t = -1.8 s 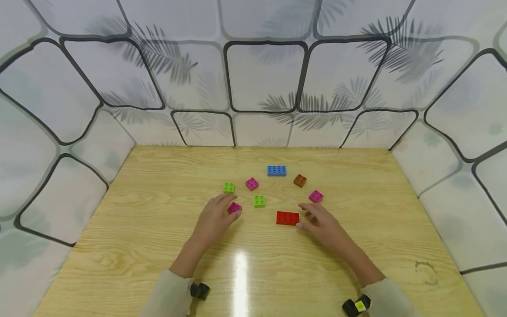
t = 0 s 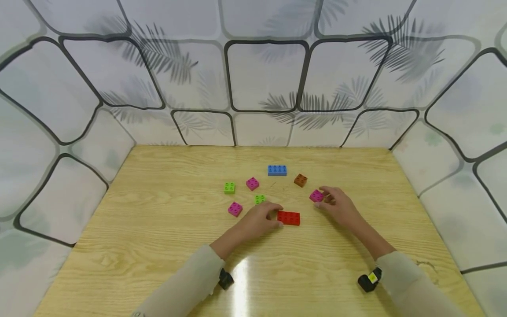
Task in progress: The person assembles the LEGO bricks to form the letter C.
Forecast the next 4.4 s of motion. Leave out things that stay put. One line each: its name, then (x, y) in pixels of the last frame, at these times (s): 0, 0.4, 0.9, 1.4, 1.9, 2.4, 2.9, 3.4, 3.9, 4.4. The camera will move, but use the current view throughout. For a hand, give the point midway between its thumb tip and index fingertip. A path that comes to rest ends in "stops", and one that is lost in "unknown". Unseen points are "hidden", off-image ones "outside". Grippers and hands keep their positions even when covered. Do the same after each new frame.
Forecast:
red 2x4 LEGO brick: (289, 218) (288, 218) (282, 220) (274, 222) (267, 223) stops
magenta 2x2 LEGO brick: (316, 196) (316, 196) (316, 197) (314, 198) (304, 204) (295, 212) (287, 216) (280, 218) (277, 219) (274, 221)
left hand: (283, 216) (282, 216) (276, 218) (268, 220) (261, 220) (258, 222) stops
right hand: (317, 196) (316, 196) (315, 196) (314, 199) (304, 205) (294, 213) (286, 216) (278, 219) (275, 220) (273, 221)

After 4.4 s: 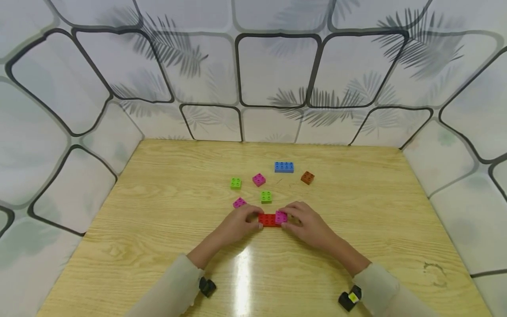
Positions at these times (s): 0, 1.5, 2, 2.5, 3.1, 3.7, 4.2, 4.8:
left hand: (264, 219) (264, 218) (264, 219) (264, 219) (264, 218) (264, 219) (262, 218) (248, 206)

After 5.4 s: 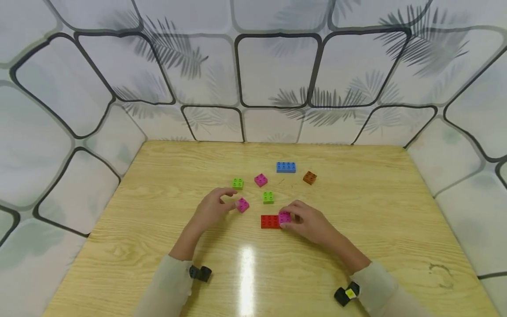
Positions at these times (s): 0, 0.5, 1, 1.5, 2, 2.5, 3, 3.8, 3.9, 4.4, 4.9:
magenta 2x2 LEGO brick: (242, 205) (243, 205) (242, 205) (247, 201) (258, 205) (262, 212) (261, 218) stops
left hand: (238, 197) (242, 202) (244, 204) (248, 200) (259, 206) (263, 213) (263, 218) stops

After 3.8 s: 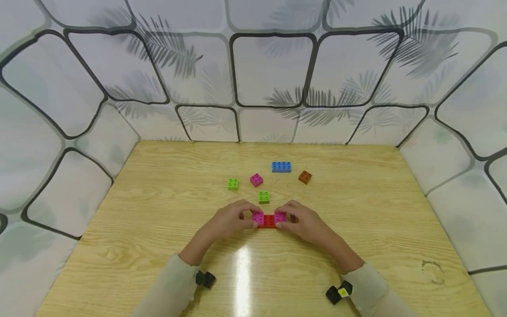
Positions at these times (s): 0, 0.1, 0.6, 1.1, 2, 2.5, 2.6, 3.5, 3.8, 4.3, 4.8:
left hand: (260, 218) (260, 218) (258, 218) (259, 218) (262, 219) (263, 218) (265, 217) (262, 195) (266, 195) (267, 196) (267, 200)

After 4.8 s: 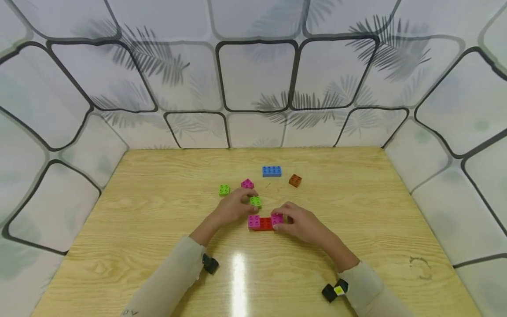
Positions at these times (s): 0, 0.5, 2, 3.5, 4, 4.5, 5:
lime green 2x2 LEGO brick: (256, 203) (253, 202) (253, 218) stops
left hand: (258, 202) (256, 202) (256, 218) (257, 217) (259, 216) (244, 197) (229, 187)

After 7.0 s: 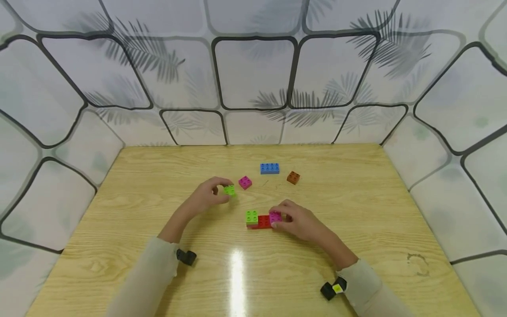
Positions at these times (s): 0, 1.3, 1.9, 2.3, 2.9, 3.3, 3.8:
lime green 2x2 LEGO brick: (229, 191) (251, 212) stops
left hand: (232, 191) (253, 213) stops

